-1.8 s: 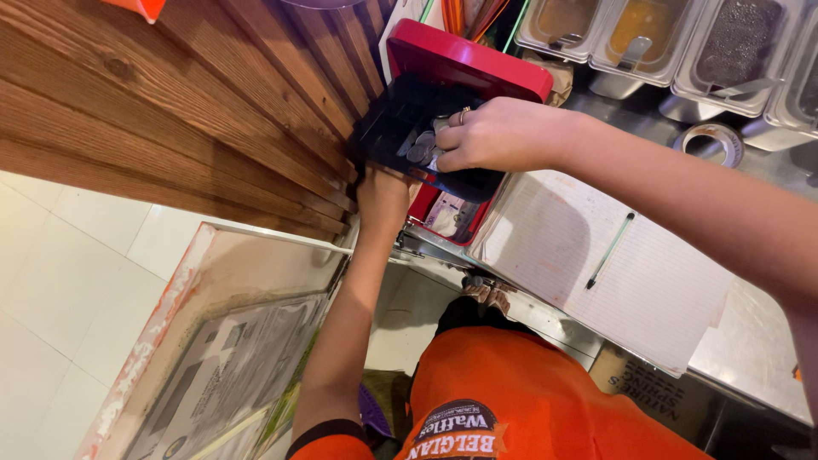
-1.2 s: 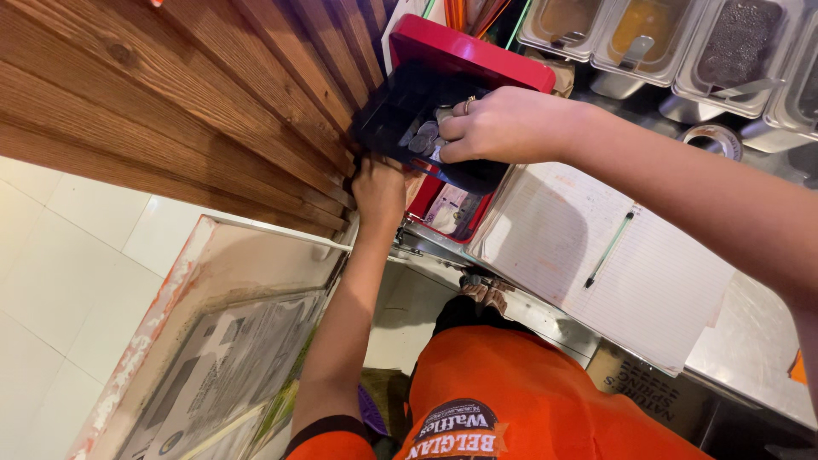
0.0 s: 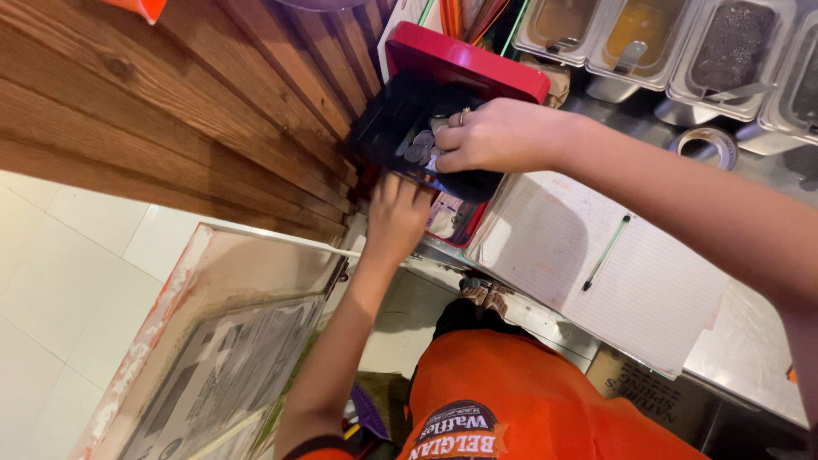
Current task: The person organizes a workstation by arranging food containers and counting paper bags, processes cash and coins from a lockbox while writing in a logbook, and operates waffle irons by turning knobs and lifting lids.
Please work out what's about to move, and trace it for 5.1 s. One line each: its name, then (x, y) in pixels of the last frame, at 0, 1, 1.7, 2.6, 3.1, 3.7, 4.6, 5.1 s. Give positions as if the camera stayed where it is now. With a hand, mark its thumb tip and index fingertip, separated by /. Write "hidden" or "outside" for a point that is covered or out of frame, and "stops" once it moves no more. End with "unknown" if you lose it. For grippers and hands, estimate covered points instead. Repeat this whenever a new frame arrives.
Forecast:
black coin tray: (424, 135) (426, 182) (439, 193) (480, 199) stops
pink banknote: hidden (367, 237) (402, 177) (655, 313) (650, 337) (689, 301) (669, 307) (614, 231)
left hand: (430, 193)/(428, 180) (348, 246)/(344, 227) (394, 217)/(396, 194) (629, 291)/(621, 272) (633, 294)/(633, 287) (651, 304)/(641, 294) (592, 297)/(590, 296) (567, 257)/(560, 280)
right hand: (471, 160)/(443, 163) (444, 215)/(432, 213) (443, 234)/(426, 205) (676, 267)/(634, 249) (702, 270)/(663, 280) (711, 283)/(670, 296) (740, 275)/(716, 273) (617, 279)/(631, 256)

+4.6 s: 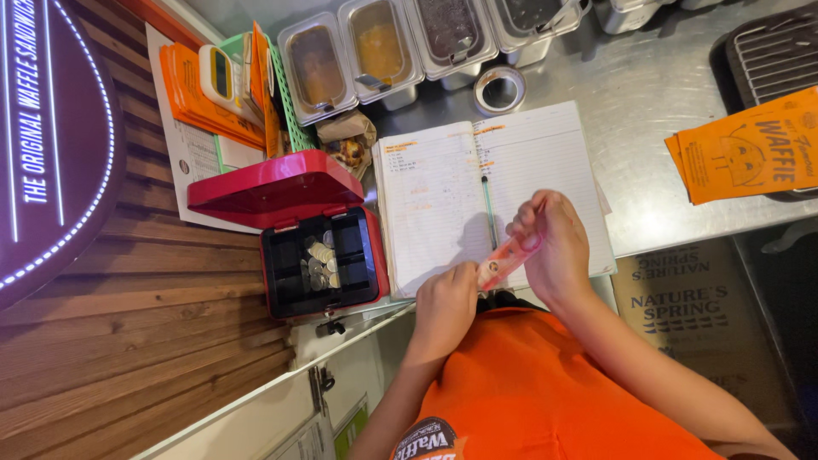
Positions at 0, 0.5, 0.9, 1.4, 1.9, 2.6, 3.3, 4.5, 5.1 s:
pink banknote: (507, 259) (453, 214) (443, 210) (443, 210) (443, 210) (443, 210) (443, 210) hidden hidden
red cash box with hinged lid: (281, 193) (281, 193) (281, 193) (266, 172) (279, 224) (315, 242) (315, 242) hidden hidden
left hand: (475, 276)/(473, 276) (446, 250)/(458, 270) (433, 252)/(425, 268) (352, 148)/(316, 114) (341, 208)/(337, 204) (381, 261)/(378, 254) (444, 277)/(449, 265) outside outside
right hand: (555, 195)/(539, 204) (493, 245)/(497, 217) (491, 251)/(485, 238) (496, 252)/(486, 249) (513, 247)/(500, 242) (507, 233)/(496, 231) (539, 258)/(528, 249) outside outside

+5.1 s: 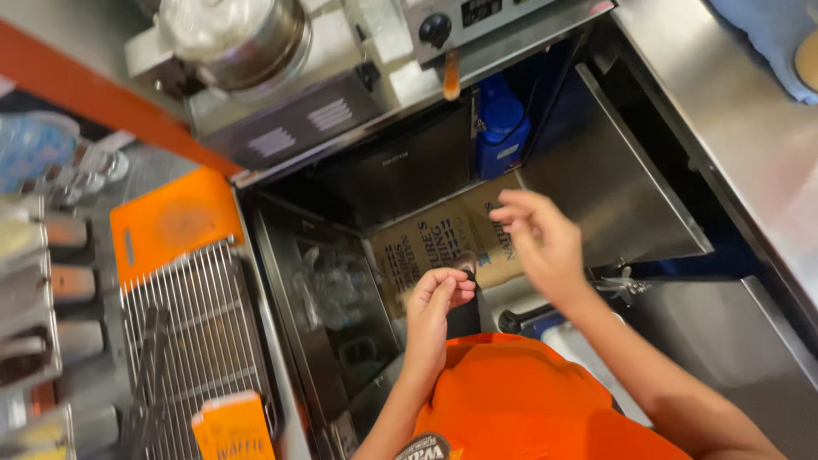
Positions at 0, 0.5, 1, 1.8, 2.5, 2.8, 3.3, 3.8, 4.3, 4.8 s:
left hand: (448, 279)/(463, 277) (445, 127)/(457, 130) outside outside outside outside outside outside outside outside
right hand: (517, 224)/(507, 197) outside outside outside outside outside outside outside outside outside

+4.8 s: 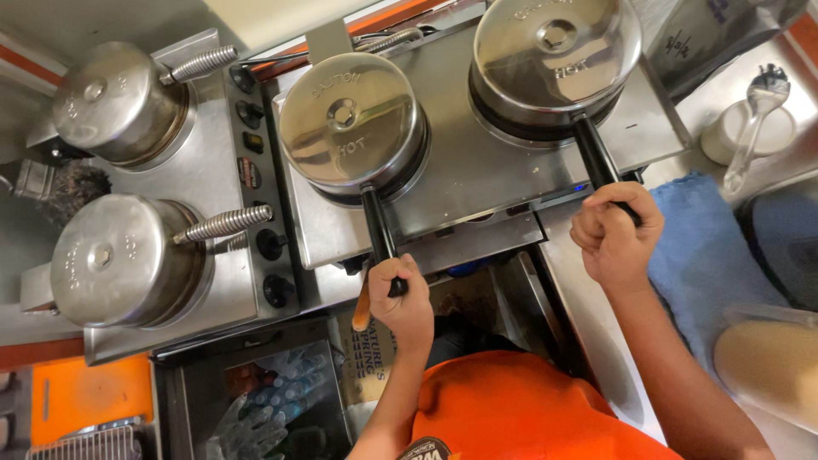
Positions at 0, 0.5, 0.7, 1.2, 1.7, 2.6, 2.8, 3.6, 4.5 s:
left hand: (414, 261)/(406, 276) (394, 249)/(391, 221) (395, 228)/(396, 211) (409, 234)/(413, 234) (450, 250)/(424, 221) outside outside outside outside
right hand: (601, 207)/(596, 205) (607, 210)/(604, 204) (602, 211)/(597, 212) (615, 221)/(610, 223) (555, 259)/(544, 274) outside outside outside outside

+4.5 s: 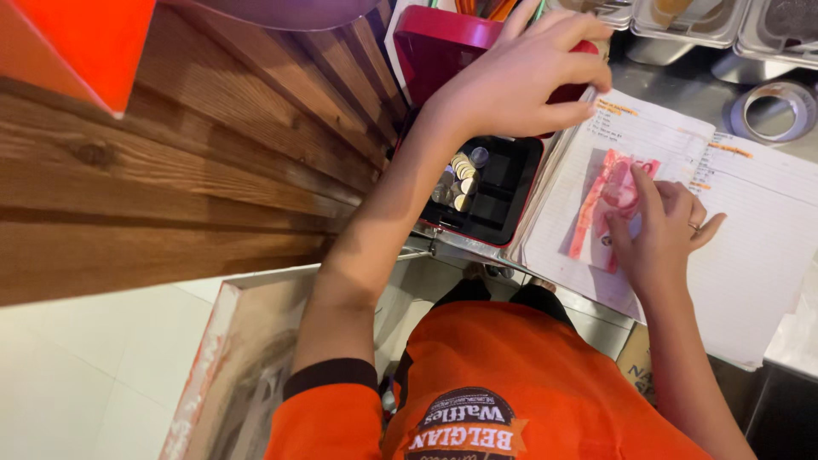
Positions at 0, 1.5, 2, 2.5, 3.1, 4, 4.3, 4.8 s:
black coin tray: (473, 183) (445, 106) (437, 104) (444, 96) (451, 96) (444, 99) (467, 114) (475, 154)
pink banknote: (611, 208) (403, 232) hidden hidden hidden hidden hidden hidden
red cash box with hinged lid: (479, 66) (437, 19) stops
left hand: (590, 107)/(599, 90) (359, 226)/(370, 216) (451, 109)/(444, 90) (445, 115)/(441, 93) (439, 133)/(436, 101) (517, 170)/(510, 158) (537, 183)/(516, 148) (481, 265)/(486, 244)
right hand: (608, 226)/(633, 173) (501, 122)/(462, 127) (501, 118)/(463, 128) (501, 114)/(451, 126) (513, 115)/(465, 122) (510, 119)/(457, 127) (523, 140)/(472, 146) (508, 190)/(491, 187)

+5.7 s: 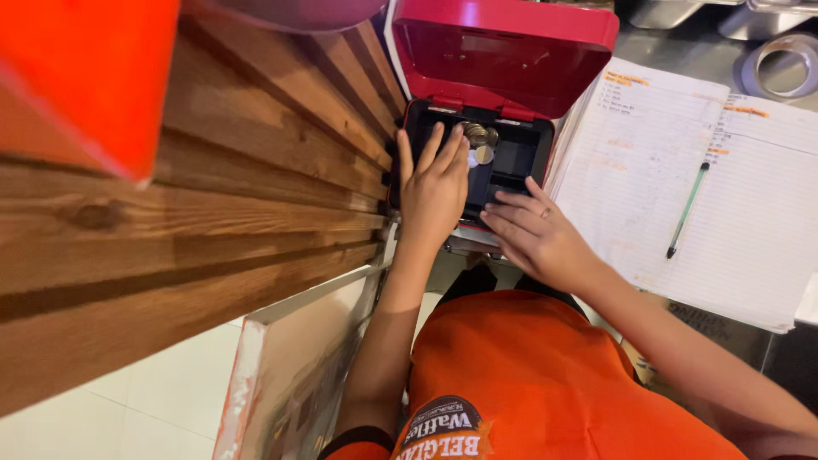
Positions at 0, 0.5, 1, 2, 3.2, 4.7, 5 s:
left hand: (466, 165)/(466, 136) (478, 174)/(482, 150) (466, 180)/(473, 162) (479, 171)/(474, 159) (457, 189)/(462, 168) (468, 219)/(469, 206) (497, 191)/(501, 177)
right hand: (501, 238)/(486, 216) (503, 237)/(487, 217) (510, 229)/(493, 212) (506, 234)/(489, 219) (502, 215)/(490, 204) (538, 183)/(521, 182) (526, 176)/(506, 201)

